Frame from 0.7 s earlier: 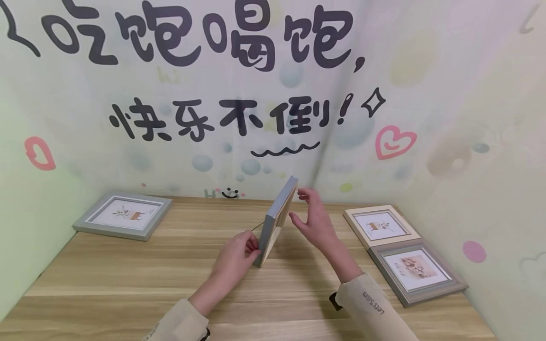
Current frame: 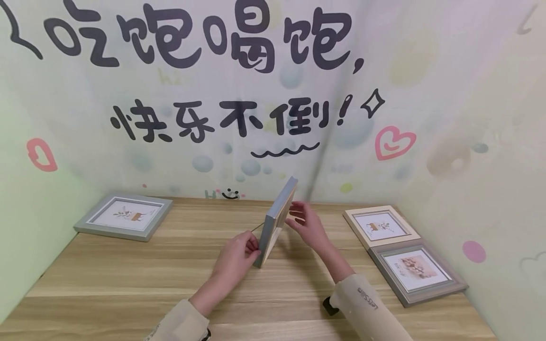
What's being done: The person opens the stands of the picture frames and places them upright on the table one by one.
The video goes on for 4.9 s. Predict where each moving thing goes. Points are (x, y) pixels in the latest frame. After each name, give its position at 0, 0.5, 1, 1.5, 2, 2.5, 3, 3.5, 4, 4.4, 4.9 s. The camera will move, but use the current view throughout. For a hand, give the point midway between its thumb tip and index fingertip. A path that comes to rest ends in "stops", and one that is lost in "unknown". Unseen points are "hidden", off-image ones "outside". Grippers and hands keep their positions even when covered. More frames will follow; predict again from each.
gold picture frame with plant print: (276, 221) (277, 221) (277, 220) (276, 219) (273, 209) (267, 192) stops
left hand: (258, 250) (257, 252) (268, 262) (270, 260) (251, 229) (241, 200) (242, 200) (242, 202) stops
right hand: (288, 211) (286, 209) (286, 208) (285, 208) (289, 206) (288, 196) (286, 196) stops

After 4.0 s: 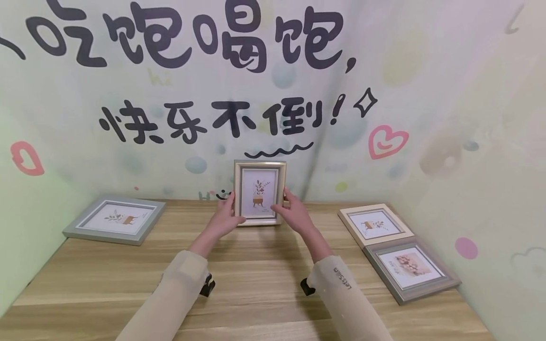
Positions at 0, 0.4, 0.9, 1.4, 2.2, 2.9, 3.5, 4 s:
left hand: (237, 205) (237, 205) (237, 206) (233, 205) (203, 206) (167, 211) (136, 215) (121, 228)
right hand: (278, 196) (277, 196) (277, 197) (272, 200) (277, 197) (255, 206) (252, 209) (249, 210)

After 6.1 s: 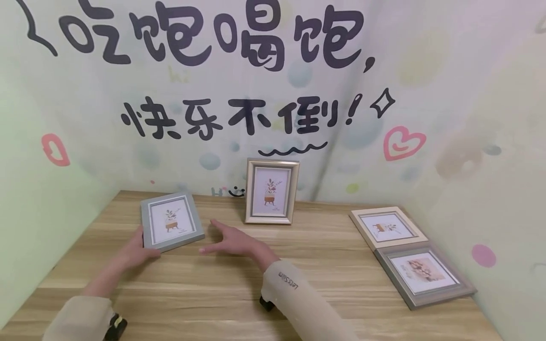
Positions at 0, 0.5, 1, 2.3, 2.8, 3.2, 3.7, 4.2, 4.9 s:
light blue-grey picture frame with plant print: (171, 222) (173, 221) (174, 216) (227, 207) (249, 218) (254, 219) (256, 219) (256, 222) (267, 227)
left hand: (154, 236) (156, 234) (151, 227) (199, 218) (221, 227) (227, 229) (228, 229) (234, 235) (245, 247)
right hand: (205, 233) (197, 230) (202, 220) (256, 222) (274, 230) (277, 228) (283, 198) (253, 209) (258, 219)

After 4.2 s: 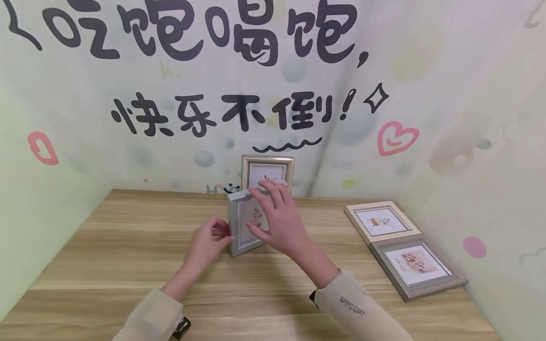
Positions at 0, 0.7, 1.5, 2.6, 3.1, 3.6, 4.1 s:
light blue-grey picture frame with plant print: (252, 219) (262, 224) (270, 229) (275, 229) stops
left hand: (229, 233) (241, 244) (251, 251) (264, 236) (269, 231) (269, 230) (266, 227)
right hand: (248, 206) (253, 215) (265, 222) (274, 224) stops

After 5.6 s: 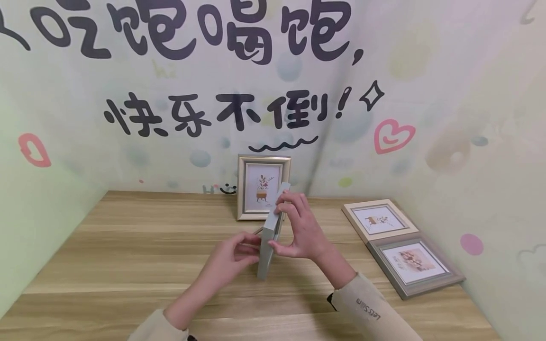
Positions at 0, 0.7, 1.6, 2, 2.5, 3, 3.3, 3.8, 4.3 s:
light blue-grey picture frame with plant print: (272, 230) (269, 229) (268, 226) (267, 225) (248, 214) (214, 193) (207, 187) stops
left hand: (259, 249) (252, 254) (248, 244) (246, 242) (217, 219) (187, 197) (181, 188) (183, 188) (185, 189)
right hand: (271, 225) (263, 221) (289, 202) (281, 216) (270, 212) (241, 200) (232, 197) (231, 199) (226, 201)

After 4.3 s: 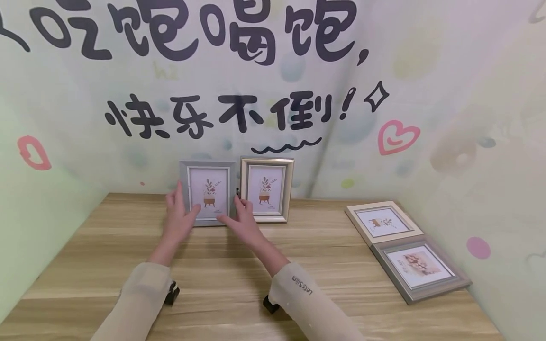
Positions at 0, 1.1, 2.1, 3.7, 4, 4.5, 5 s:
dark grey picture frame with pink print: (419, 266) (419, 266) (419, 266) hidden (421, 267) (411, 273) (387, 281)
left hand: (187, 192) (194, 187) (241, 202) (269, 215) (280, 217) (323, 247) (340, 273)
right hand: (228, 203) (254, 209) (340, 216) unknown

